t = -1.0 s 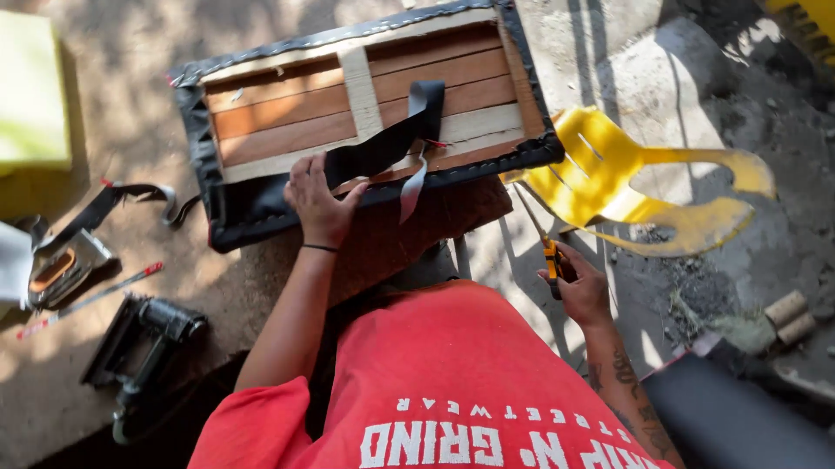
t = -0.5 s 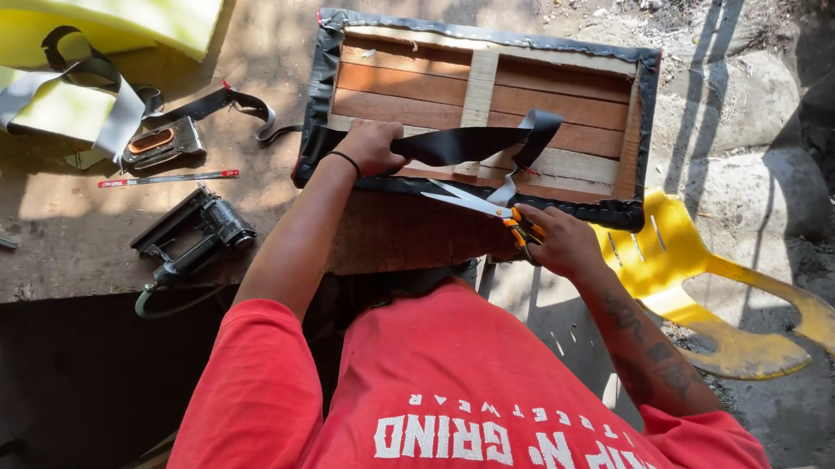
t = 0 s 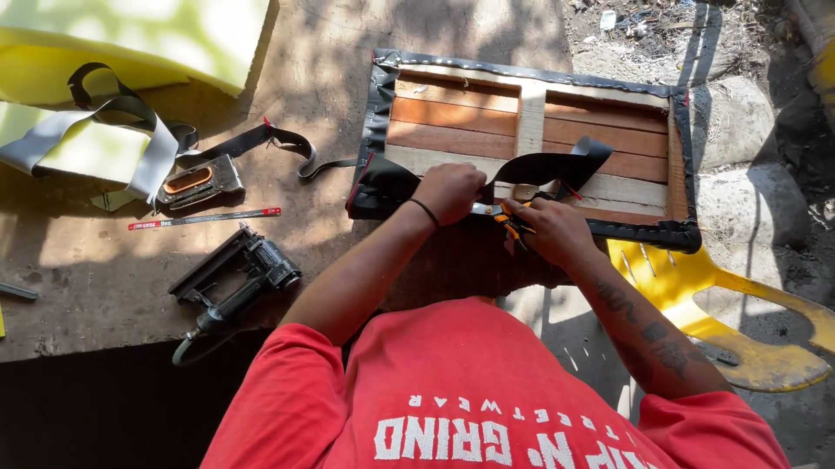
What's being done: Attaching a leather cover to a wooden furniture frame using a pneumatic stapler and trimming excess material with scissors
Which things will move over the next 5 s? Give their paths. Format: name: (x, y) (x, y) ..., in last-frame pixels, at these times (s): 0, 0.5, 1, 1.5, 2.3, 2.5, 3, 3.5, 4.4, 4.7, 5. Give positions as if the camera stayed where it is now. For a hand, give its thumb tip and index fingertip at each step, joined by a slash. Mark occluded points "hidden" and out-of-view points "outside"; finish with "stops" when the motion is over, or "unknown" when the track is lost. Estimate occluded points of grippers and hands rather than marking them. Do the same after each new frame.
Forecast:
wooden slatted frame with leather cover: (528, 146) (528, 146) (524, 158) (516, 177) (574, 176) (585, 176) (598, 196) stops
orange-handled scissors: (502, 215) (486, 228) (541, 275) (592, 350) (595, 420) (567, 429) (543, 414) (574, 411) (573, 362) (576, 380) (613, 430)
long black leather strip: (528, 169) (483, 181) (418, 157) (454, 212) (594, 243) (604, 243) (613, 254) (651, 277) (641, 287) (648, 290) (413, 118)
left hand: (475, 195)/(475, 194) (468, 191)/(465, 194) (371, 154)/(348, 154) (410, 232)/(394, 253) (591, 308)/(572, 297) (607, 309)/(586, 291) (606, 354)/(588, 320) (626, 356)/(638, 325) (596, 349)/(597, 324) (582, 342)/(585, 314) (363, 148)/(367, 150)
right hand: (525, 238)/(507, 199) (494, 239)/(485, 213) (519, 291)/(545, 277) (561, 355)/(585, 355) (566, 439)/(577, 421) (548, 447)/(553, 426) (526, 432)/(523, 415) (574, 445)/(549, 413) (562, 380)/(547, 359) (560, 404)/(549, 396) (592, 442)/(599, 418)

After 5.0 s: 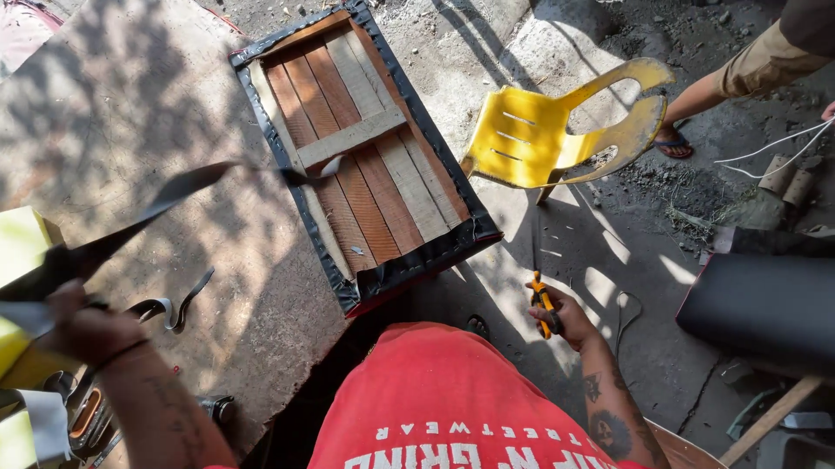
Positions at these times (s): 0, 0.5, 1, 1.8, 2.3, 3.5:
orange-handled scissors: (538, 284) (539, 207) (537, 200) (499, 212) (511, 210) (496, 223)
long black leather strip: (130, 228) outside stops
left hand: (133, 276)/(143, 274) (373, 237)/(364, 226) (465, 234)/(459, 233) (464, 231)/(459, 238) (452, 221)/(452, 220) (469, 217)/(469, 217)
right hand: (529, 308)/(525, 285) (546, 234)/(545, 202) (557, 225)/(547, 186) (529, 218)/(503, 194) (540, 221)/(515, 194) (517, 236)/(490, 209)

